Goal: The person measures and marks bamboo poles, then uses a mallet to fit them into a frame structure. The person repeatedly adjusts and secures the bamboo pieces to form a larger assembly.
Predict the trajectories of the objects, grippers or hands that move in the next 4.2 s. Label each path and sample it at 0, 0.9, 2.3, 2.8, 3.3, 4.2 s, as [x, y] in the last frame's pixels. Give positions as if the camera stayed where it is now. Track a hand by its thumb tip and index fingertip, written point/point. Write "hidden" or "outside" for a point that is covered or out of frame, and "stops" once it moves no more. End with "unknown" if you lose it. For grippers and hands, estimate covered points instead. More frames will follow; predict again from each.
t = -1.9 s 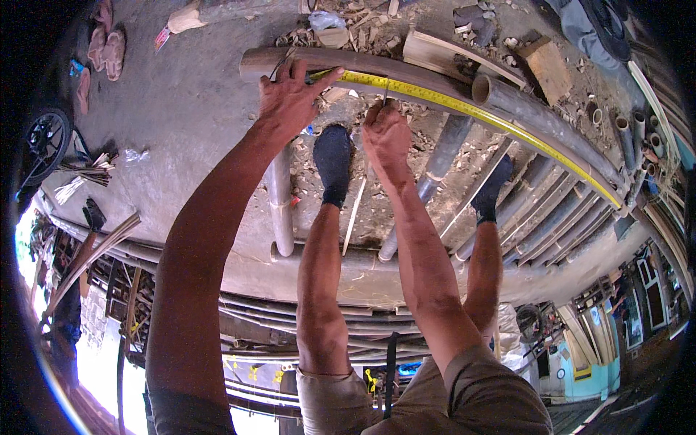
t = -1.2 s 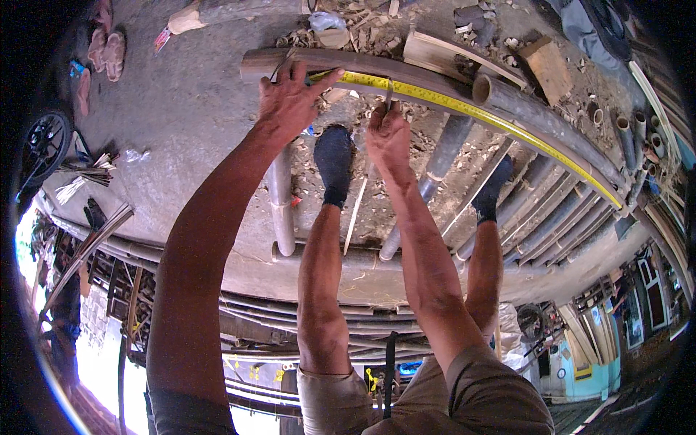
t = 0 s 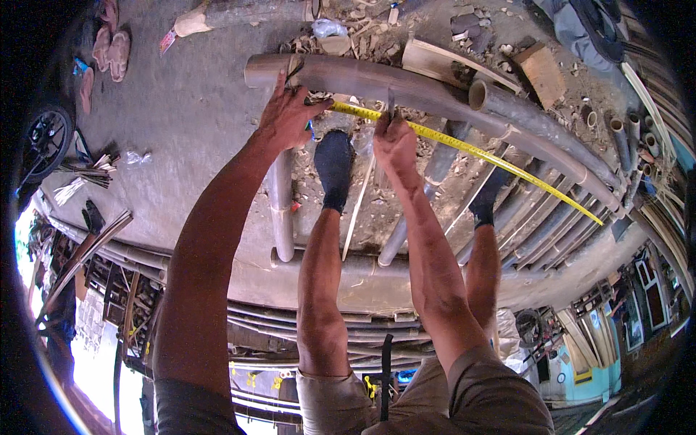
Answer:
green and black tape measure with yellow tape: [313, 111] [309, 124] [395, 304] [449, 311] [522, 291] [498, 300]
short carving knife with thick wooden handle: [391, 109] [390, 111] [497, 282] [518, 290] [543, 313] [556, 297]
left hand: [306, 132]/[330, 102] [308, 146]/[327, 114] [408, 308]/[402, 282] [463, 316]/[451, 290] [516, 302]/[516, 280] [507, 315]/[502, 285]
right hand: [374, 120]/[376, 124] [370, 129]/[373, 128] [513, 253]/[506, 256] [532, 260]/[529, 264] [566, 288]/[561, 277] [575, 280]/[570, 271]

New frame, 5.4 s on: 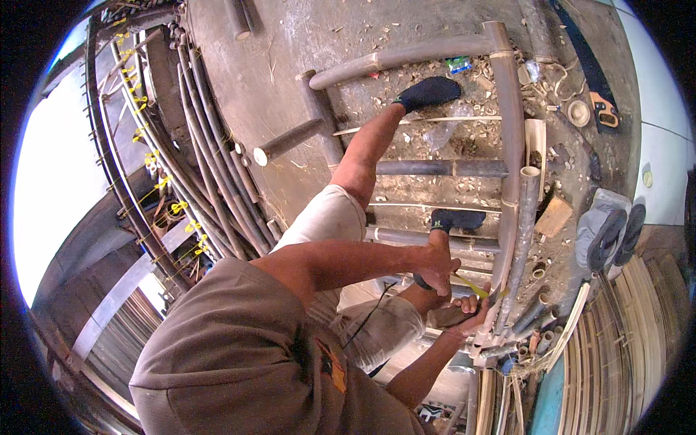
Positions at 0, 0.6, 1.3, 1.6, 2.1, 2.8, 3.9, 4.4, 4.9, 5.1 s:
green and black tape measure with yellow tape: [433, 278] [414, 244] [446, 145] [477, 145] stops
short carving knife with thick wooden handle: [457, 312] [428, 275] [419, 240] [503, 225] [553, 223] stops
left hand: [436, 297]/[443, 270] [425, 259]/[436, 236] [444, 147]/[458, 134] [464, 148]/[481, 136] [337, 100]/[332, 82] [434, 97]/[433, 83] [406, 119]/[393, 111] [372, 100]/[359, 101] [372, 98]/[352, 99] [374, 100]/[353, 97]
right hand: [488, 299]/[489, 286] [452, 251]/[442, 256] [436, 234]/[445, 235] [500, 220]/[507, 221] [541, 214]/[554, 219] [391, 253]/[398, 254] [413, 255]/[409, 255] [407, 249]/[406, 248] [405, 242]/[401, 243] [405, 238]/[408, 242]

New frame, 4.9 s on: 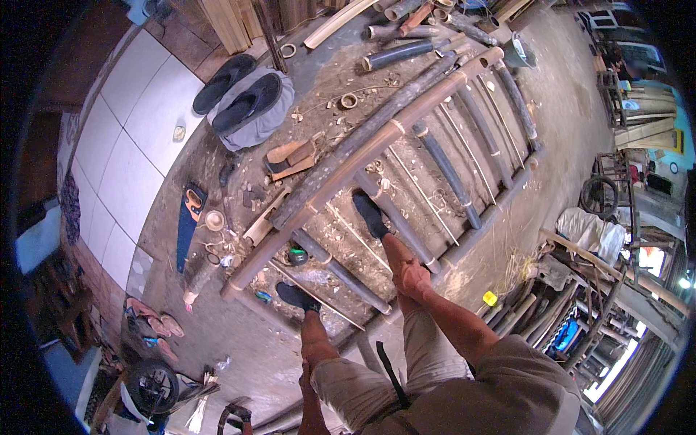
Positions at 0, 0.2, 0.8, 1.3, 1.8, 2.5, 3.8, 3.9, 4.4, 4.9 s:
left hand: [303, 358]/[315, 359] [303, 357]/[313, 358] [307, 356]/[317, 357] [322, 351]/[305, 358] [294, 339]/[290, 338] [336, 270]/[335, 277] [514, 95]/[504, 99] [516, 102]/[506, 106] [514, 107]/[503, 112] [518, 88]/[507, 91]
right hand: [398, 274]/[406, 269] [395, 275]/[401, 264] [405, 276]/[410, 269] [404, 270]/[409, 264] [390, 246]/[395, 232] [464, 219]/[459, 222] [505, 53]/[504, 51] [495, 42]/[493, 39] [487, 32]/[486, 33] [501, 48]/[502, 45]

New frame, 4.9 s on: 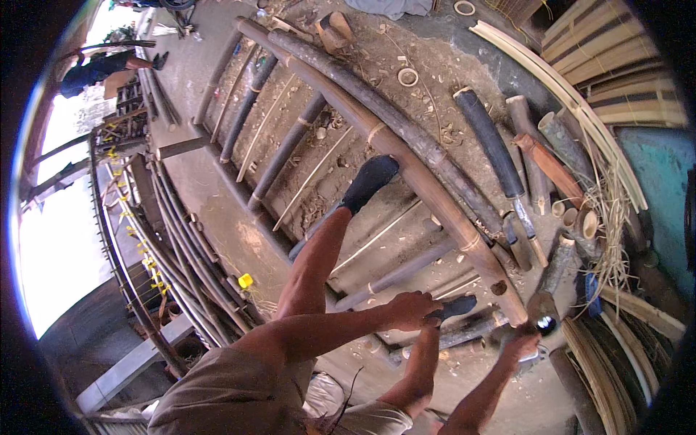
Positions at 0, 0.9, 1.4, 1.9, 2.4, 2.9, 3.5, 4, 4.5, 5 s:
dark bamboo mug: [543, 315] [379, 59] [381, 63] [380, 59] [377, 62] [375, 57] stops
broad curved knife with wooden handle: [515, 241] [515, 241] [515, 241] [515, 241] [515, 241] [515, 241] [515, 241] [513, 245] [505, 243] [497, 238]
left hand: [439, 327]/[440, 310] [433, 316]/[438, 299] [428, 309]/[435, 292] [430, 311]/[437, 294] [431, 309]/[438, 292] [415, 322]/[426, 309] [404, 332]/[411, 312] [414, 331]/[423, 311] [425, 327]/[434, 307] [432, 316]/[437, 297]
right hand: [524, 324]/[530, 326] [389, 70]/[395, 73] [389, 75]/[396, 77] [388, 68]/[394, 71] [384, 69]/[400, 69] [379, 74]/[401, 77] [457, 237]/[465, 232] [504, 254]/[517, 249] [487, 247]/[493, 237] [480, 241]/[486, 230]

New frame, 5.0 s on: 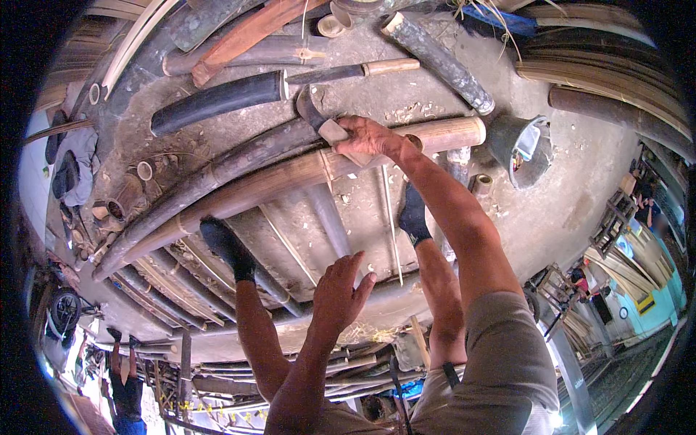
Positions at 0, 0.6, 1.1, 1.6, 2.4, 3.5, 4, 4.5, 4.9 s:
broad curved knife with wooden handle: [331, 130] [337, 243] [343, 271] [382, 121] [380, 103] [165, 401] [197, 392] [234, 408] [200, 400]
long straight knife with pale handle: [359, 71] [359, 71] [359, 71] [359, 71] [338, 83] [142, 351] [180, 376] [218, 395] [182, 385]
short brown bamboo mallet stick: [480, 187] [480, 187] [480, 187] [468, 206] [488, 278] [487, 295] [411, 389] [340, 431] [373, 382]
left hand: [372, 276]/[358, 253] [317, 250]/[307, 233] [331, 253]/[326, 246] [376, 103]/[369, 96] [372, 84]/[359, 91] [185, 362]/[168, 336] [195, 368]/[195, 359] [235, 393]/[232, 383] [200, 387]/[193, 374]
right hand: [332, 149]/[330, 129] [334, 279]/[336, 232] [466, 182]/[474, 174] [460, 198]/[472, 188] [482, 265]/[479, 254] [484, 276]/[487, 264] [413, 357]/[424, 330] [330, 402]/[350, 372] [356, 361]/[380, 325]

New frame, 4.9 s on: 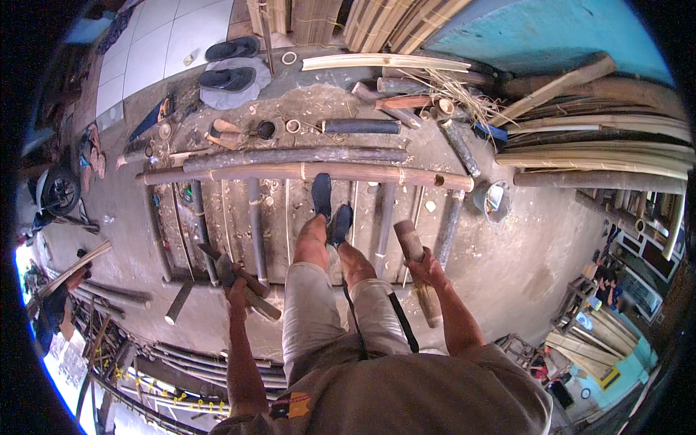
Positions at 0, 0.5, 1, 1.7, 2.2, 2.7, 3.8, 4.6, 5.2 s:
broad curved knife with wooden handle: [241, 287] [240, 274] [246, 290] [268, 312] [269, 348] [223, 336] [166, 354] [129, 298] [118, 234]
long straight knife with pale handle: [229, 268] [242, 250] [243, 263] [254, 288] [245, 338] [196, 328] hidden [114, 277] [106, 218]
short brown bamboo mallet stick: [419, 272] [414, 181] [417, 139] [423, 170] [419, 181] [295, 213] [156, 158] [242, 215] [222, 235]
gray-brown bamboo tube: [389, 107] [389, 107] [389, 107] [400, 134] [393, 173] [285, 192] [193, 142] [202, 130] [202, 130]
left hand: [242, 281]/[239, 269] [242, 273]/[239, 269] [252, 285]/[244, 274] [272, 306]/[264, 296] [271, 346]/[257, 333] [225, 333]/[221, 328] [170, 351]/[167, 349] [131, 298]/[128, 285] [120, 230]/[119, 228]
right hand: [405, 266]/[420, 250] [415, 170]/[414, 170] [418, 131]/[419, 131] [422, 161]/[431, 158] [417, 186]/[435, 165] [299, 216]/[313, 188] [166, 170]/[170, 147] [236, 227]/[253, 216] [215, 244]/[229, 236]

